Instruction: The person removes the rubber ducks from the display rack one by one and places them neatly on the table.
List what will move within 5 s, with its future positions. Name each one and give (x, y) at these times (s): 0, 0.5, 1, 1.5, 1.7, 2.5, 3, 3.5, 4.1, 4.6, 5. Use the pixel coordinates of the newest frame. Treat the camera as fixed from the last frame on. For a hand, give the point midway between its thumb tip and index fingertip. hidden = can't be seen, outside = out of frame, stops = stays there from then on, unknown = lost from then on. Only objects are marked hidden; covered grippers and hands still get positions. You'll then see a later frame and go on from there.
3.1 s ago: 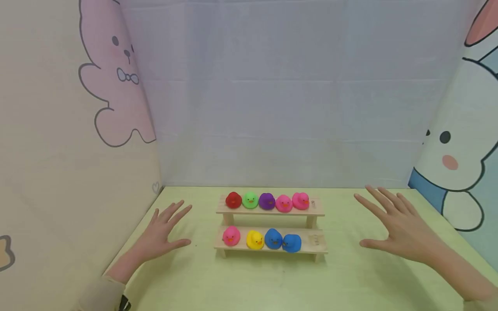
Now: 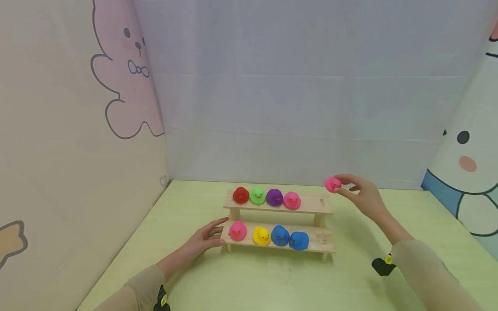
pink rubber duck: (333, 185) (342, 195) (342, 209) stops
pink rubber duck: (292, 200) (292, 200) (292, 200) (292, 200) (292, 200) (292, 200) (292, 200) (292, 200) (291, 200) (293, 198) (307, 187)
right hand: (334, 184) (343, 194) (342, 207) (342, 208) (342, 208) (333, 184) (310, 181) (294, 192) (291, 199) (295, 195) (309, 187)

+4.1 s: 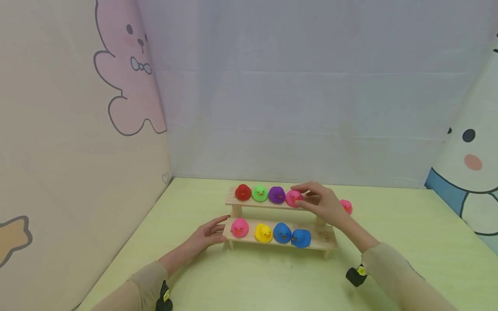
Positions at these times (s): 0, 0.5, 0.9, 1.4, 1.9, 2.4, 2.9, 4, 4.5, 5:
pink rubber duck: (293, 198) (296, 196) (310, 185) (332, 181) (356, 185) (370, 189) (369, 196) (366, 211) stops
right hand: (293, 197) (298, 193) (311, 185) (335, 182) (358, 184) (371, 187) (371, 195) (368, 208) (367, 208) (366, 198)

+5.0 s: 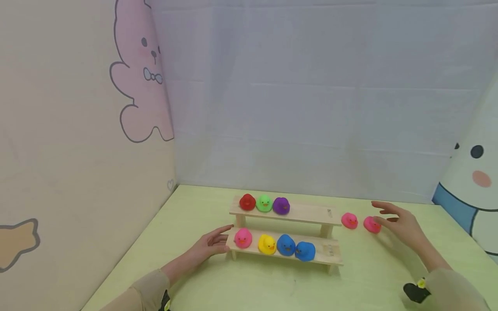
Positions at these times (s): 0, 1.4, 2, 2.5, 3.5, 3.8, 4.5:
right hand: (372, 210) (298, 188) (283, 201) stops

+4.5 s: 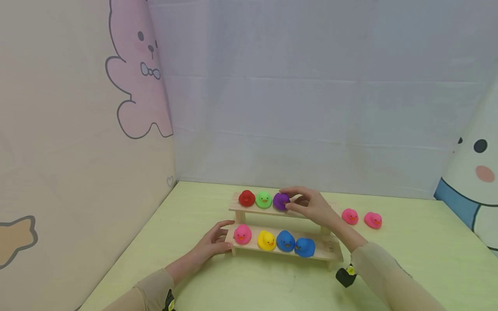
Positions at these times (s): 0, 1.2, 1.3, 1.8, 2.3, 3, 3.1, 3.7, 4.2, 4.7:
purple rubber duck: (281, 201) (348, 183) (356, 185) (386, 195) (395, 210) (399, 224) stops
right hand: (282, 200) (351, 184) (359, 185) (387, 195) (398, 208) (401, 220) stops

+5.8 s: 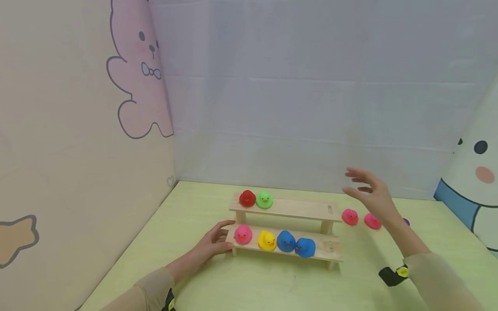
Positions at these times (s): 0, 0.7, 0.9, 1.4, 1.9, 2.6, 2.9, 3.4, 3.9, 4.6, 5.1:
green rubber duck: (265, 200) (265, 200) (265, 200) (263, 200) (263, 200) (264, 200) (263, 199) (264, 200) (264, 200) (282, 200) (324, 184)
right hand: (346, 179) (280, 186) (271, 189) (262, 197) (261, 197) (261, 198) (261, 197) (261, 197) (261, 197) (281, 197) (325, 184)

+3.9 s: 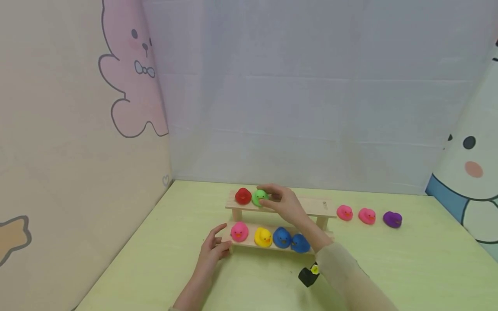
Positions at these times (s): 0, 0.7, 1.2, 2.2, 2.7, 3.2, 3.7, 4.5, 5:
green rubber duck: (260, 198) (277, 197) (319, 180) (349, 217) (349, 231) stops
right hand: (257, 195) (277, 194) (320, 180) (349, 217) (349, 229) (349, 232) (349, 232) (349, 232) (351, 216)

